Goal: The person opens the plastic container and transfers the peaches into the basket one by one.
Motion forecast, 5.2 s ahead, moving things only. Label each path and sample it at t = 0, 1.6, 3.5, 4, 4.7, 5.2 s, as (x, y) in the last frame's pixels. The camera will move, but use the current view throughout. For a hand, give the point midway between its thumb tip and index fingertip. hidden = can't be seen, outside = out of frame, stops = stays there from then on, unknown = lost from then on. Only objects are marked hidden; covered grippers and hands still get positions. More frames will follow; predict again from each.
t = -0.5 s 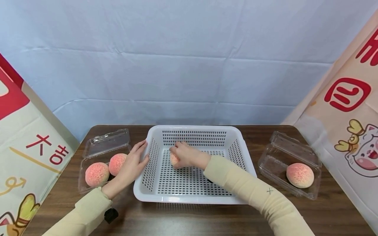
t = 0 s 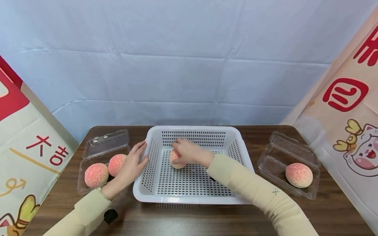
right hand: (176, 154) (189, 140) (209, 134) (215, 133) unknown

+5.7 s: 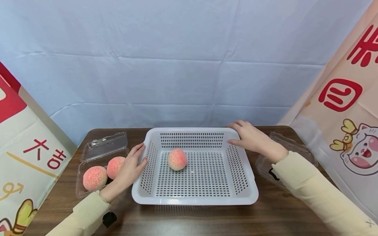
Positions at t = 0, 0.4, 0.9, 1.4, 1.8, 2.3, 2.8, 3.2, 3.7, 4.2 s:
right hand: (232, 134) (237, 133) (243, 134) (250, 135) (253, 136) (258, 136) (262, 137) (265, 139) (268, 141) (272, 144)

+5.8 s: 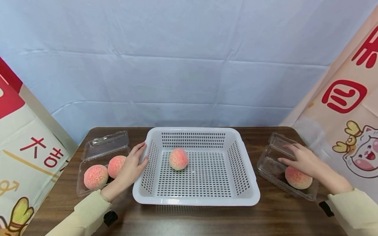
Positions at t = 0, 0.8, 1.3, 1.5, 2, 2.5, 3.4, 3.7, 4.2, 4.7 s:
right hand: (283, 152) (288, 157) (291, 162) (292, 163) (293, 166) (294, 171) (291, 173) (291, 173) (292, 171) (293, 167)

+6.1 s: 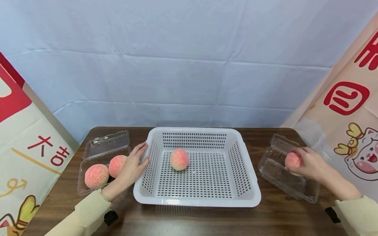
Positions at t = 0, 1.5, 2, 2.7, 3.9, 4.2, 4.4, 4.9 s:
pink and yellow peach: (297, 163) (293, 157) (290, 156) (286, 153) (280, 148) (278, 146) (277, 145) (273, 142)
right hand: (292, 161) (290, 154) (286, 153) (282, 150) (276, 146) (274, 145) (273, 144) (270, 141)

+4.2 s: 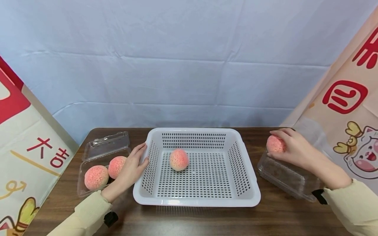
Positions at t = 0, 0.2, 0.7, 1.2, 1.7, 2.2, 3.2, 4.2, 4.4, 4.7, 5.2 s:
pink and yellow peach: (278, 146) (276, 144) (273, 142) (269, 140) (266, 138) (262, 137) (254, 136) (244, 136) (243, 136) (241, 135) (236, 134)
right hand: (274, 144) (272, 143) (269, 141) (266, 138) (262, 137) (259, 136) (251, 136) (241, 135) (240, 135) (237, 135) (233, 135)

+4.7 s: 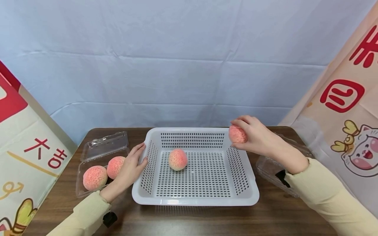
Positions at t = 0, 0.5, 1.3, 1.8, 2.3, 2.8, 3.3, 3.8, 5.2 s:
pink and yellow peach: (239, 134) (235, 134) (226, 134) (222, 135) (218, 136) (213, 136) (209, 137) (206, 138) (202, 144)
right hand: (236, 134) (232, 134) (224, 135) (219, 135) (215, 137) (210, 137) (207, 138) (204, 140) (200, 146)

